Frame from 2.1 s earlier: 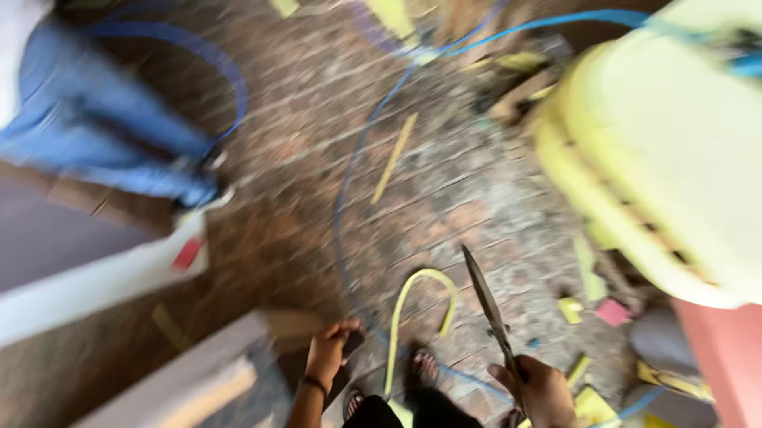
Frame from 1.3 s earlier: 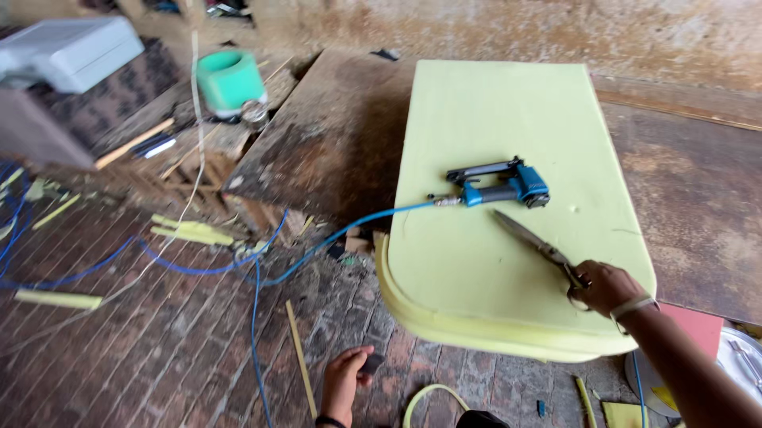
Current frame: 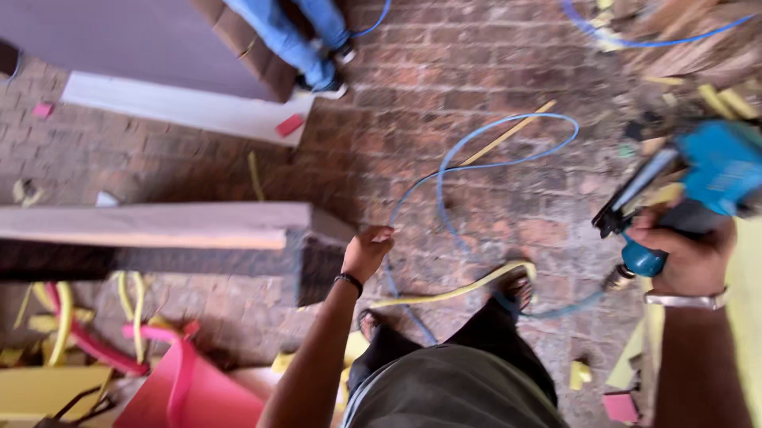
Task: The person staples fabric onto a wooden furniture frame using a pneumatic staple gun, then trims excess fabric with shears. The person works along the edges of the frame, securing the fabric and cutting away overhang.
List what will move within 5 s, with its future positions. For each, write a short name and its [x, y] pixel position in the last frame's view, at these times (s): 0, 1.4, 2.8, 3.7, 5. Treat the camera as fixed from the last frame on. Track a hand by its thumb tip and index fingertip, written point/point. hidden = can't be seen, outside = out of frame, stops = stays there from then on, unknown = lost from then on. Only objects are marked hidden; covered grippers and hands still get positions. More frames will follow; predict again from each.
blue pneumatic staple gun: [685, 196] [288, 211] [286, 219] [247, 230] [267, 237]
left hand: [390, 242]/[389, 231] [278, 250]/[285, 231] [284, 248]/[288, 246] [290, 254]/[296, 249] [284, 254]/[290, 251]
right hand: [647, 236]/[677, 212] [318, 246]/[331, 242] [322, 256]/[336, 253] [302, 279]/[312, 271] [318, 282]/[324, 284]

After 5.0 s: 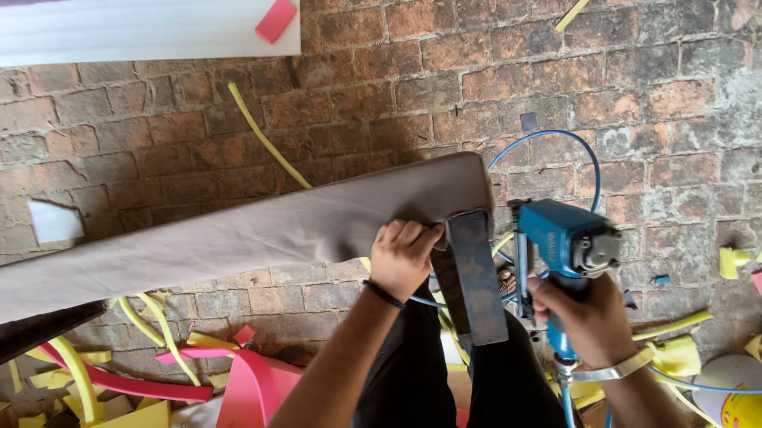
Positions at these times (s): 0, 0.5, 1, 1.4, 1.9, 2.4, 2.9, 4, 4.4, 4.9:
blue pneumatic staple gun: [562, 256] [508, 178] [479, 162] [528, 239] [485, 246] [500, 248] [479, 244] [531, 236] [523, 232] [515, 224]
left hand: [425, 238]/[439, 229] [473, 203]/[458, 135] [464, 200]/[448, 129] [459, 205]/[453, 133] [455, 208]/[451, 137] [455, 209]/[455, 140] [455, 208]/[451, 142] [449, 194]/[443, 140] stops
right hand: [532, 277]/[536, 275] [475, 214]/[490, 207] [462, 196]/[475, 182] [518, 268]/[526, 241] [483, 264]/[486, 254] [491, 277]/[501, 272] [469, 263]/[482, 254] [534, 271]/[498, 241] [535, 263]/[494, 247] [524, 255]/[483, 238]

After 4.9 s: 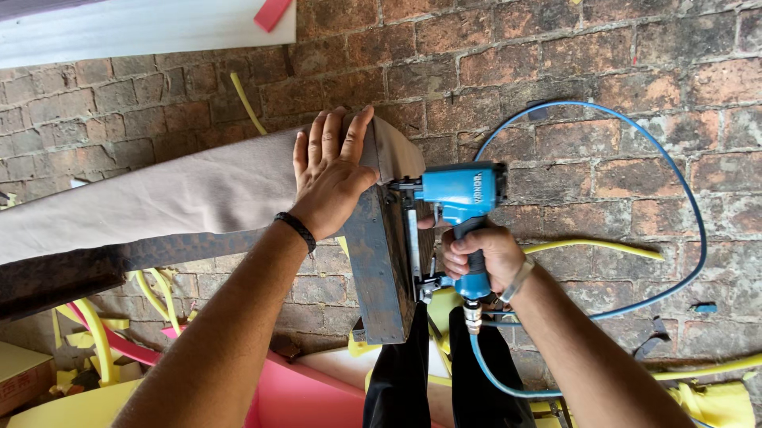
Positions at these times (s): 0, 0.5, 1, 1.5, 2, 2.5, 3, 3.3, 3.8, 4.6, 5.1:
blue pneumatic staple gun: [458, 212] [460, 214] [459, 213] [500, 250] [445, 332] [311, 331] [327, 281] [316, 316] [339, 300] [344, 278] [309, 278]
left hand: [373, 175]/[363, 107] [376, 180]/[363, 109] [374, 176]/[362, 109] [373, 175]/[364, 112] [337, 150]/[350, 130] [270, 167]/[276, 183] [271, 170]/[286, 179] [273, 177]/[297, 181] [309, 249]/[334, 210] [306, 235]/[333, 204] [292, 232]/[329, 202]
right hand: [462, 250]/[425, 228] [464, 251]/[427, 238] [462, 250]/[425, 234] [487, 281]/[491, 278] [407, 370]/[428, 385] [268, 318]/[288, 318] [289, 240]/[304, 260] [283, 271]/[300, 291] [309, 262]/[324, 277] [318, 276]/[332, 257] [287, 276]/[296, 262]

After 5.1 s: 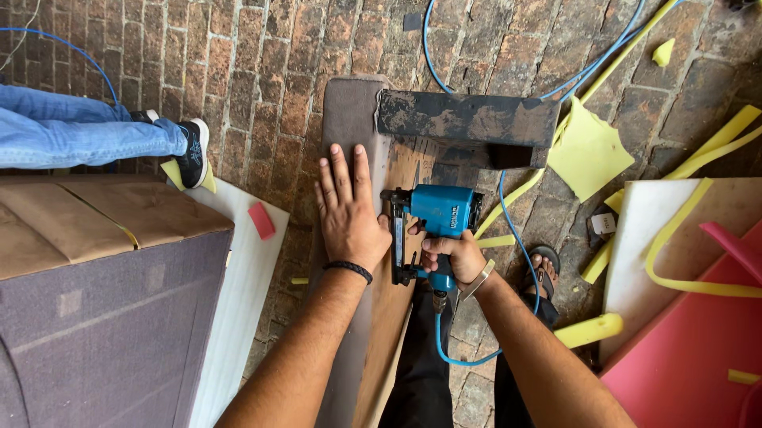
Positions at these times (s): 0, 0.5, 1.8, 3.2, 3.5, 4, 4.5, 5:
blue pneumatic staple gun: [437, 224] [450, 261] [416, 352] [417, 367] [430, 285] [416, 236] [430, 235] [429, 230]
left hand: [381, 214]/[353, 146] [376, 291]/[333, 242] [329, 342]/[325, 302] [364, 373]/[324, 330] [307, 341]/[321, 312] [324, 247]/[326, 223] [334, 330]/[313, 291] [348, 232]/[317, 194]
right hand: [424, 243]/[416, 231] [436, 277]/[436, 281] [371, 374]/[394, 361] [414, 395]/[413, 384] [395, 306]/[408, 300] [377, 268]/[388, 241] [384, 261]/[401, 239] [387, 257]/[403, 240]

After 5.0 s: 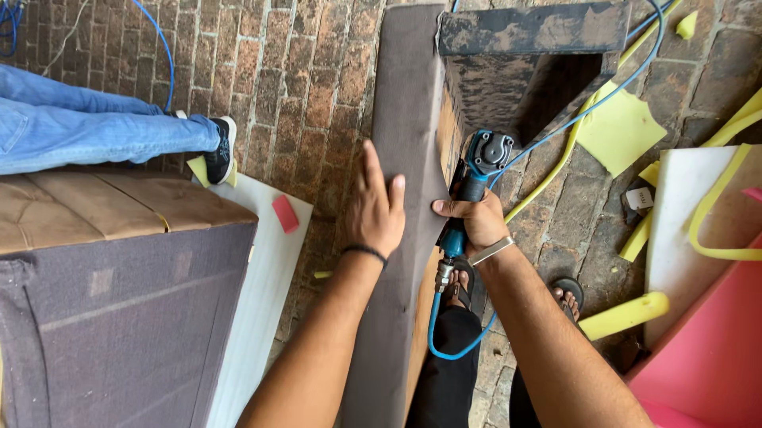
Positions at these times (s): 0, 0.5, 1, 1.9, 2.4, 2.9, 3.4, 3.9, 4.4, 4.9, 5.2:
blue pneumatic staple gun: [479, 176] [495, 195] [478, 206] [468, 291] [464, 294] [668, 325] hidden hidden hidden hidden hidden
left hand: [400, 173]/[367, 139] [423, 223]/[409, 168] [420, 226]/[404, 169] [404, 353]/[378, 312] [407, 363]/[376, 313] [414, 374]/[380, 318] outside unknown
right hand: [435, 207]/[451, 190] [481, 221]/[483, 211] [472, 227]/[464, 216] [459, 317]/[452, 304] [461, 318]/[448, 303] [644, 349]/[624, 313] unknown

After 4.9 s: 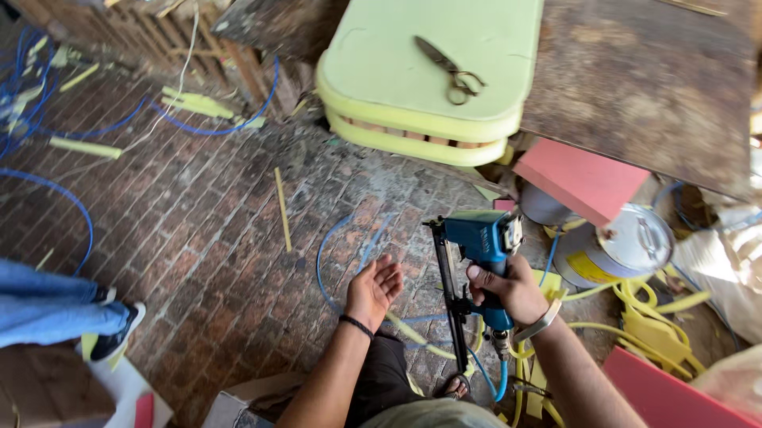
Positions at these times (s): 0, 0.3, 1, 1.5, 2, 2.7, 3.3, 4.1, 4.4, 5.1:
blue pneumatic staple gun: [479, 252] [395, 159] [305, 53] outside outside outside outside outside outside outside
left hand: [373, 262]/[390, 260] [335, 199]/[350, 195] [217, 120]/[231, 122] [205, 50]/[217, 54] outside outside outside outside outside outside/[242, 4]
right hand: [470, 271]/[475, 283] [397, 165]/[379, 158] [296, 57]/[311, 53] outside outside outside outside outside outside outside

